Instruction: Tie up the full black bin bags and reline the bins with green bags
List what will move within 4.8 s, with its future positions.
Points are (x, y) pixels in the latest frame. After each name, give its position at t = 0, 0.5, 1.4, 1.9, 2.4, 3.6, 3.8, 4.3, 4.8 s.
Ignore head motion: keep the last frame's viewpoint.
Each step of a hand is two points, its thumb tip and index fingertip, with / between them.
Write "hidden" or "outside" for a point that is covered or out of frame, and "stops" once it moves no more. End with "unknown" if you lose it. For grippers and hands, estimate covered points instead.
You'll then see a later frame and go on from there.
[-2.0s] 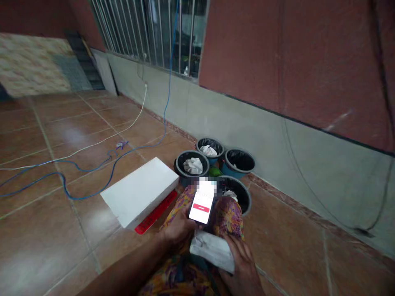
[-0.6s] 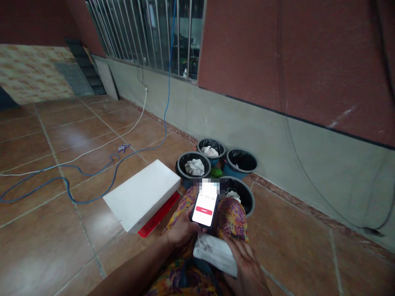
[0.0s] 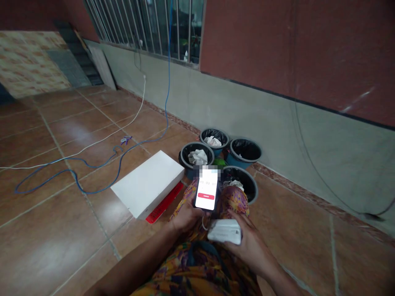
smartphone: (207, 189) (203, 189) (179, 179) (145, 185) (144, 186) (147, 188) stops
white power bank: (225, 232) (223, 222) (216, 202) (175, 181) (166, 178) stops
left hand: (210, 216)/(210, 193) (208, 216)/(205, 191) (187, 204)/(181, 185) (156, 200)/(148, 188) (152, 199)/(148, 190) (154, 203)/(150, 193) (154, 204)/(149, 194) (158, 200)/(149, 196) (154, 202)/(146, 200)
right hand: (229, 238)/(228, 209) (220, 227)/(231, 201) (224, 193)/(222, 185) (174, 170)/(176, 169) (164, 170)/(164, 170) (171, 168)/(171, 167) (173, 168)/(172, 167) (175, 170)/(174, 169) (177, 170)/(176, 170)

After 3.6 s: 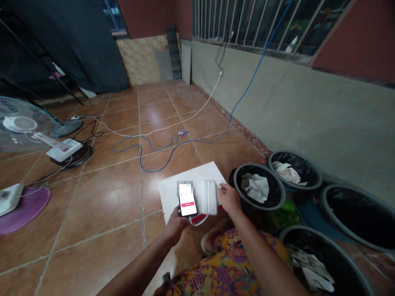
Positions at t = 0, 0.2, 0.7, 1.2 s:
left hand: (189, 224)/(188, 205) (189, 225)/(187, 206) (193, 221)/(186, 208) (189, 220)/(182, 212)
right hand: (220, 189)/(219, 186) (222, 191)/(220, 188) (225, 196)/(223, 192) (228, 198)/(225, 194)

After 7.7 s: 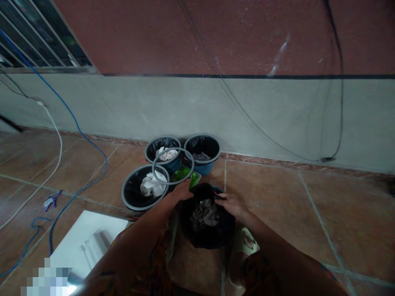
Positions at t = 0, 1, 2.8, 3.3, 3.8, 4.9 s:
black bin bag with red drawstring: (207, 217) (208, 221) (206, 216) (208, 218) (213, 218) (219, 229)
left hand: (192, 196)/(191, 180) (178, 197)/(181, 196) (187, 226)/(186, 225) (190, 230)/(186, 241) (168, 219)/(170, 226) (205, 192)/(206, 188)
right hand: (215, 201)/(212, 201) (232, 223)/(234, 222) (216, 202)/(214, 196) (219, 190)/(217, 191) (246, 175)/(242, 181) (216, 201)/(214, 190)

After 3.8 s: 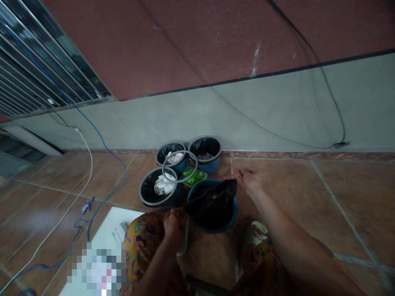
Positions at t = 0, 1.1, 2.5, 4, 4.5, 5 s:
left hand: (176, 208)/(178, 213) (200, 180)/(201, 177) (218, 203)/(221, 203) (206, 195)/(209, 194) (207, 197)/(206, 204) (204, 204)/(201, 212)
right hand: (241, 166)/(238, 172) (209, 186)/(208, 179) (207, 182)/(206, 183) (211, 198)/(204, 199) (217, 189)/(214, 191) unknown

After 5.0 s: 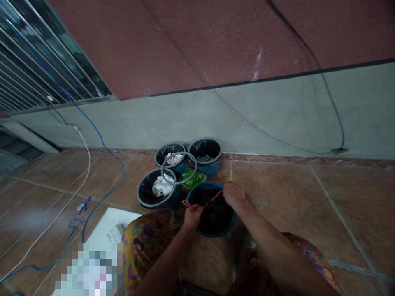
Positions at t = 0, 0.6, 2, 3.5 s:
left hand: (203, 207)/(200, 214) (212, 202)/(211, 201) (203, 199)/(206, 194) (204, 205)/(207, 209)

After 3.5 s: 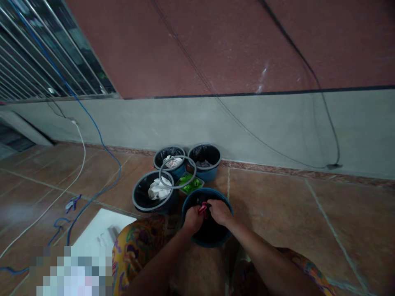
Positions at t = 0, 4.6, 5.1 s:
black bin bag with red drawstring: (209, 222) (232, 168) (232, 168)

